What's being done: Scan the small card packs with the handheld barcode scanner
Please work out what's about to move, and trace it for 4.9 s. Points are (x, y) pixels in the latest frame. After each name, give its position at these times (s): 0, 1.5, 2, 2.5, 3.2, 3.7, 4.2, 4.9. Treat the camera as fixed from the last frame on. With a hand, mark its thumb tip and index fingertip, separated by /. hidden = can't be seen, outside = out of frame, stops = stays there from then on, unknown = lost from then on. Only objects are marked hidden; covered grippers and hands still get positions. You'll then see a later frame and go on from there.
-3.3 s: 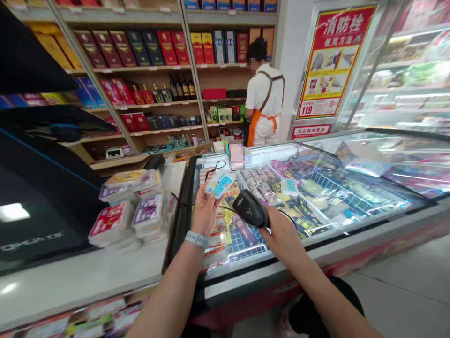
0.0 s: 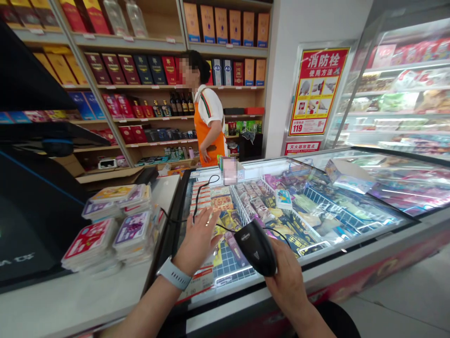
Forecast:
black handheld barcode scanner: (256, 247) (254, 253) (255, 252) (255, 254) (256, 253) (255, 250) (252, 232) (247, 234)
purple card pack: (132, 228) (141, 227) (184, 221) (213, 212) (207, 221) (212, 215) (218, 201) (217, 205)
left hand: (217, 233)/(221, 214) (136, 249)/(140, 228) (179, 226)/(183, 220) (211, 222)/(208, 213) (201, 219)/(201, 218) (215, 225)/(211, 210) (219, 206)/(215, 196) (215, 211)/(210, 201)
right hand: (271, 261)/(266, 239) (270, 265)/(262, 245) (270, 265)/(264, 245) (269, 266)/(264, 245) (270, 267)/(264, 246) (269, 264)/(263, 243) (265, 246)/(260, 231) (261, 252)/(254, 234)

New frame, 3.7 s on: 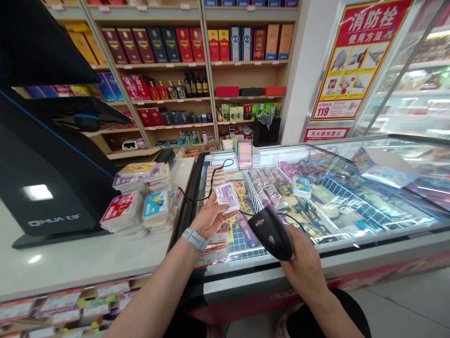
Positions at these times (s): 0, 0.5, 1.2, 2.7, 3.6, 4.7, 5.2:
black handheld barcode scanner: (271, 232) (269, 215) (262, 217) (261, 220) (261, 220) (270, 223) (296, 227)
purple card pack: (227, 196) (233, 182) (233, 186) (234, 184) (234, 184) (242, 185) (293, 178)
left hand: (231, 205)/(227, 191) (235, 187)/(231, 178) (231, 192)/(225, 183) (230, 191)/(226, 183) (230, 191)/(225, 184) (241, 197)/(232, 181) (292, 188)/(282, 176)
right hand: (285, 247)/(280, 227) (281, 230)/(278, 215) (276, 235)/(270, 217) (275, 237)/(269, 221) (276, 238)/(270, 221) (284, 241)/(279, 221) (305, 243)/(305, 224)

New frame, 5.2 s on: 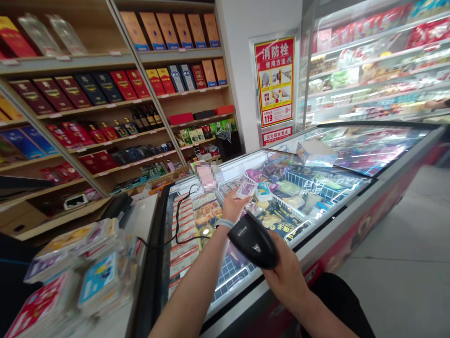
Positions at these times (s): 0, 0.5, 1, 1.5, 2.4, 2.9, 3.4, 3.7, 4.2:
black handheld barcode scanner: (253, 240) (263, 243) (263, 243) (258, 244) (246, 256) stops
purple card pack: (246, 190) (262, 189) stops
blue card pack: (99, 278) (99, 278) (99, 278) (99, 278) (103, 274) (140, 255) (176, 244) (191, 228) (197, 231)
left hand: (251, 198)/(242, 189) (269, 198)/(258, 194) (266, 200)/(255, 194) (232, 206)/(226, 197) (111, 295)/(109, 274) (127, 282)/(129, 258) (165, 253)/(170, 245) (187, 240)/(187, 233) (190, 238)/(189, 239)
right hand: (264, 254)/(258, 235) (272, 255)/(265, 236) (272, 254)/(265, 236) (267, 256)/(261, 237) (259, 265)/(251, 246) stops

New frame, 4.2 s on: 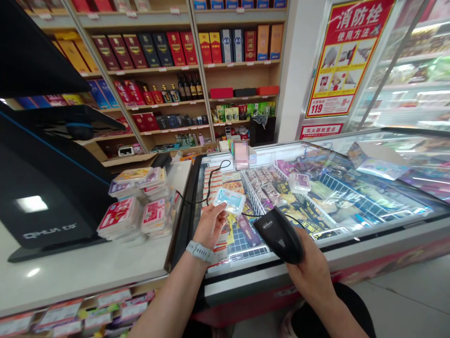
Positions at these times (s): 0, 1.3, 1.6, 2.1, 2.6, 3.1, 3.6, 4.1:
black handheld barcode scanner: (278, 235) (273, 233) (273, 231) (270, 229) (269, 227) (266, 223) stops
blue card pack: (230, 200) (227, 196) (225, 193) (225, 194) (225, 193) (221, 190) stops
left hand: (226, 203)/(223, 204) (228, 207)/(222, 197) (225, 204)/(219, 196) (225, 204)/(218, 194) (225, 203)/(218, 194) (222, 201)/(215, 192) stops
right hand: (292, 248)/(286, 229) (287, 247)/(281, 229) (286, 245)/(280, 228) (283, 244)/(278, 227) (281, 241)/(276, 225) stops

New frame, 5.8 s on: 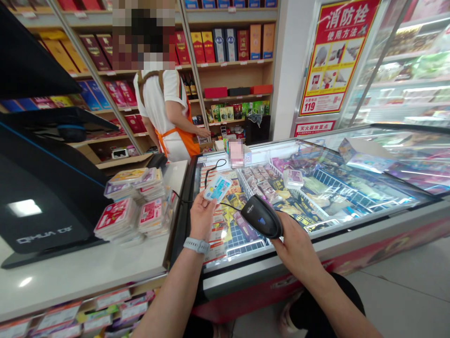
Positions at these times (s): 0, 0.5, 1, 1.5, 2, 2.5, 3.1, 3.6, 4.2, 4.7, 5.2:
black handheld barcode scanner: (261, 217) (261, 218) (266, 217) (278, 217) (286, 219) (289, 221) (284, 222) (284, 222) stops
blue card pack: (217, 188) (217, 188) (225, 190) (272, 176) (299, 173) (297, 169) (293, 170) stops
red card pack: (150, 211) (150, 211) (150, 211) (150, 211) (150, 211) (150, 211) (150, 211) (153, 209) (153, 214) (164, 207) (215, 187)
left hand: (218, 198)/(211, 190) (217, 198)/(210, 191) (225, 201)/(219, 192) (263, 185)/(261, 177) (293, 181)/(297, 176) (292, 181)/(296, 174) (257, 182)/(254, 165) (172, 213)/(160, 197) (157, 226)/(156, 214) (165, 220)/(165, 205) (208, 189)/(211, 188)
right hand: (273, 230)/(269, 216) (274, 231)/(268, 215) (278, 231)/(274, 215) (289, 232)/(285, 215) (296, 232)/(290, 217) (297, 232)/(291, 215) (292, 232)/(290, 218) unknown

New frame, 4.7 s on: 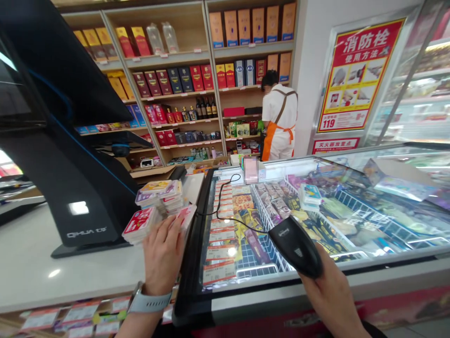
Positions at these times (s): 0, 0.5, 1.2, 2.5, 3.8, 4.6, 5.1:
black handheld barcode scanner: (296, 247) (295, 246) (295, 247) (294, 248) (284, 248) (275, 245) (274, 244)
red card pack: (182, 218) (229, 203) (234, 209) (238, 208) (233, 207) stops
left hand: (182, 231)/(184, 216) (223, 205)/(225, 203) (234, 214)/(231, 210) (231, 210)/(231, 203) (233, 212)/(228, 200) stops
right hand: (304, 261)/(302, 243) (305, 261)/(301, 243) (303, 262)/(301, 244) (304, 264)/(300, 247) (296, 265)/(290, 244) (288, 260)/(281, 243) (288, 260)/(281, 244)

